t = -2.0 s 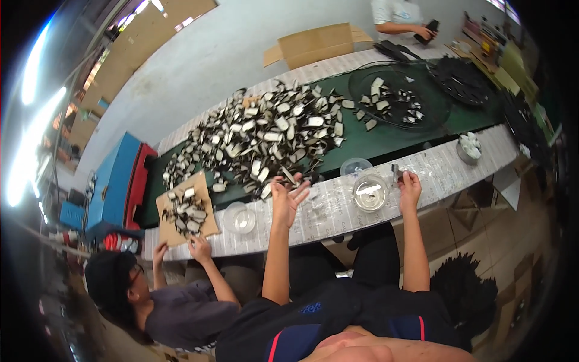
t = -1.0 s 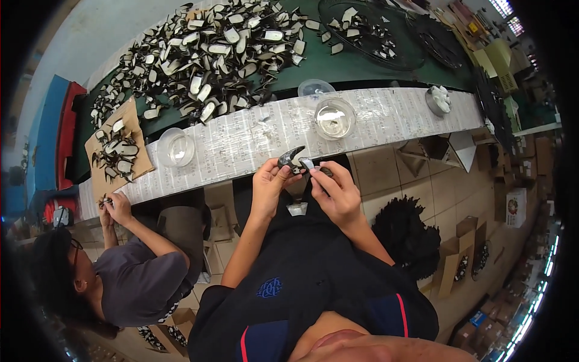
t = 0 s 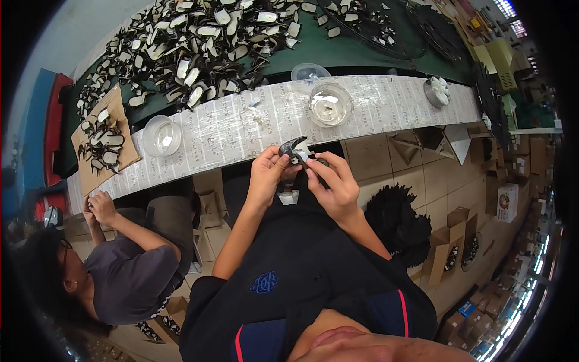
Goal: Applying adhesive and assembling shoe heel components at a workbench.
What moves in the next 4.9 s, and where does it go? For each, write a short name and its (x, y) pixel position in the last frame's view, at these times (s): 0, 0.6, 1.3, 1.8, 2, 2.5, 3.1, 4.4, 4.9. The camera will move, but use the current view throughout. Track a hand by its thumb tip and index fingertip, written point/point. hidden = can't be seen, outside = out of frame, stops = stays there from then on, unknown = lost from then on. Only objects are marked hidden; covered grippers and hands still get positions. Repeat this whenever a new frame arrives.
black and white shoe heel: (293, 150) (296, 153) (300, 152) (293, 152) (292, 152) (294, 152) (293, 153) (300, 163) (294, 158)
metal clip applicator with white pad: (308, 159) (310, 156) (324, 148) (312, 159) (309, 158) (321, 150) (314, 155) (363, 144) (328, 158)
left hand: (287, 153)/(290, 152) (290, 158)/(292, 156) (289, 158)/(292, 157) (283, 154)/(291, 156) (283, 154)/(290, 157) (281, 152)/(290, 155) (279, 152)/(291, 155) (278, 161)/(291, 163) (276, 157)/(286, 164)
right hand: (312, 171)/(313, 160) (315, 168)/(314, 157) (327, 158)/(330, 146) (317, 167)/(318, 154) (312, 168)/(314, 155) (325, 163)/(327, 151) (322, 168)/(325, 154) (374, 152)/(378, 140) (334, 170)/(342, 153)

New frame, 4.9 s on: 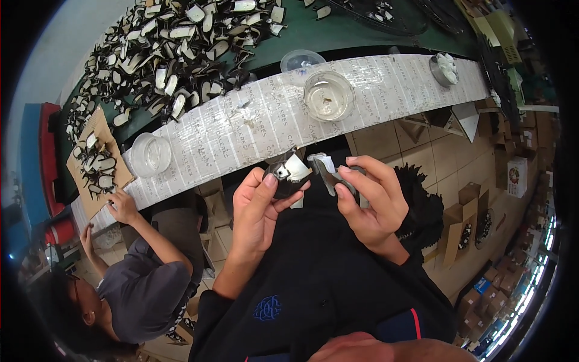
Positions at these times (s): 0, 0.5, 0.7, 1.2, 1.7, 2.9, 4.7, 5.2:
black and white shoe heel: (289, 172) (295, 174) (295, 178) (297, 178) hidden (299, 174) (269, 115) (249, 2)
metal clip applicator with white pad: (328, 173) (317, 183) (318, 187) (328, 182) (328, 181) (371, 165) (369, 87) (360, 82)
left hand: (268, 174)/(281, 180) (279, 178)/(284, 186) stops
right hand: (337, 185)/(345, 168) (324, 194)/(328, 179) (326, 197)/(330, 183) (336, 192)/(342, 180) (338, 192)/(342, 180) (376, 175)/(389, 163) (382, 92)/(379, 87) (369, 85)/(367, 79)

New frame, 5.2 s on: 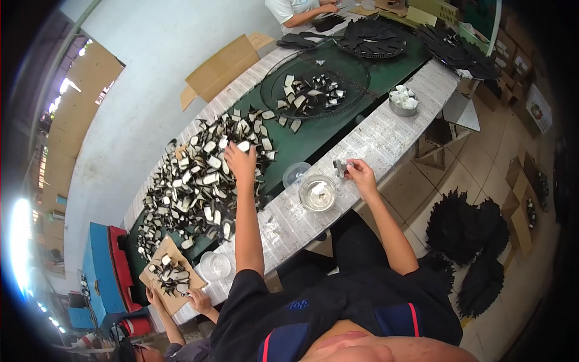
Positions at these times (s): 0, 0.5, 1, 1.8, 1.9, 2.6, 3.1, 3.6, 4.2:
black and white shoe heel: hidden (247, 169) (229, 175) (308, 272) (306, 273) (297, 259) (300, 251) stops
metal clip applicator with white pad: (341, 167) (340, 165) (340, 169) (349, 163) (350, 163) (347, 166) (305, 249) (306, 254) (306, 254)
left hand: (251, 148)/(230, 142) (256, 172)/(247, 167) (233, 175)/(231, 171) (296, 266)/(303, 259) (295, 271)/(299, 260) (285, 264)/(295, 249) (296, 258)/(296, 249) (299, 257)/(300, 248) (300, 256)/(301, 246)
right hand: (348, 165)/(346, 161) (348, 164)/(346, 160) (347, 166)/(345, 163) (356, 159)/(354, 156) (357, 158)/(356, 154) (355, 163)/(353, 159) (317, 253)/(310, 245) (315, 263)/(306, 256) (315, 264)/(306, 257)

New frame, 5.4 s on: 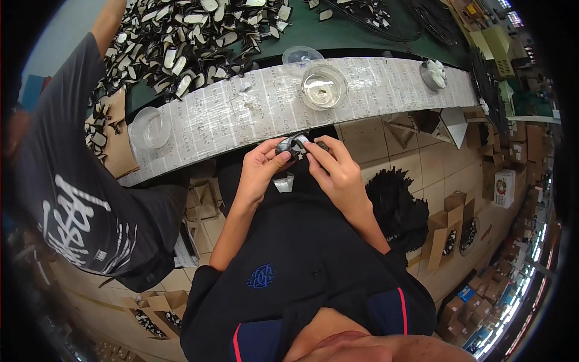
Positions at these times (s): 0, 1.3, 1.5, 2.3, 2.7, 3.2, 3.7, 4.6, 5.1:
black and white shoe heel: (292, 147) (288, 142) (286, 140) (287, 141) (300, 154) (316, 186) (318, 192) (304, 185) (301, 177)
metal clip applicator with white pad: (308, 147) (303, 146) (301, 145) (303, 146) (351, 140) (367, 138) (368, 139) (364, 136) (360, 133)
left hand: (288, 153)/(289, 140) (279, 145)/(286, 137) (277, 143)/(284, 137) (275, 144)/(284, 138) (276, 155)/(289, 148) (287, 180)/(309, 169) (281, 183)/(309, 172) (269, 181)/(297, 167) (269, 175)/(293, 159)
right hand: (312, 160)/(311, 144) (306, 159)/(306, 144) (308, 158)/(309, 143) (310, 158)/(310, 142) (358, 151)/(365, 136) (374, 147)/(381, 134) (375, 147)/(380, 135) (372, 143)/(377, 131) (368, 140)/(374, 127)

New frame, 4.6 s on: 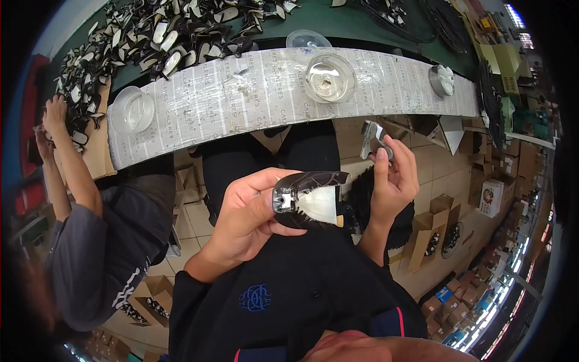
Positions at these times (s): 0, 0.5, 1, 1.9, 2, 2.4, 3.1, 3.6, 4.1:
black and white shoe heel: (309, 199) (307, 190) (284, 136) (208, 112) (137, 110) (59, 164) (104, 151) (151, 130) (258, 126)
metal clip applicator with white pad: (374, 140) (370, 136) (359, 139) (366, 110) (380, 97) (378, 71) (390, 100) (390, 109) (325, 127)
left hand: (268, 194)/(301, 174) (268, 187)/(296, 164) (268, 145)/(274, 132) (181, 122)/(198, 113) (117, 132)/(133, 104) (51, 185)/(60, 142) (98, 175)/(111, 107) (144, 152)/(148, 103) (239, 137)/(237, 114)
right hand: (381, 149)/(388, 137) (378, 146)/(386, 132) (367, 150)/(375, 136) (380, 115)/(381, 105) (393, 100)/(393, 91) (391, 76)/(387, 71) (402, 105)/(398, 99) (402, 114)/(399, 107) (335, 140)/(342, 118)

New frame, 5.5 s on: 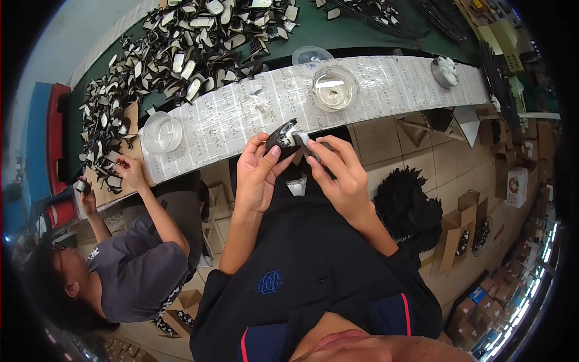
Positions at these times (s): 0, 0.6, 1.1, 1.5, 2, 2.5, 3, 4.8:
black and white shoe heel: (283, 140) (285, 140) (278, 132) (266, 129) (270, 109) (271, 109) (276, 117) (141, 142)
metal clip applicator with white pad: (304, 144) (308, 143) (383, 89) (383, 84) (265, 116) (265, 116) (265, 116) (411, 93)
left hand: (276, 148)/(270, 136) (278, 147)/(271, 136) (250, 149)/(250, 134) (210, 160)/(216, 137) (199, 158)/(191, 126) (200, 155)/(194, 126) (205, 156)/(208, 115) (263, 86)/(257, 102)
right hand: (313, 161)/(313, 143) (317, 161)/(316, 143) (386, 97)/(388, 88) (396, 85)/(402, 84) (244, 193)/(201, 173) (240, 178)/(204, 154) (251, 174)/(227, 151) (417, 92)/(413, 85)

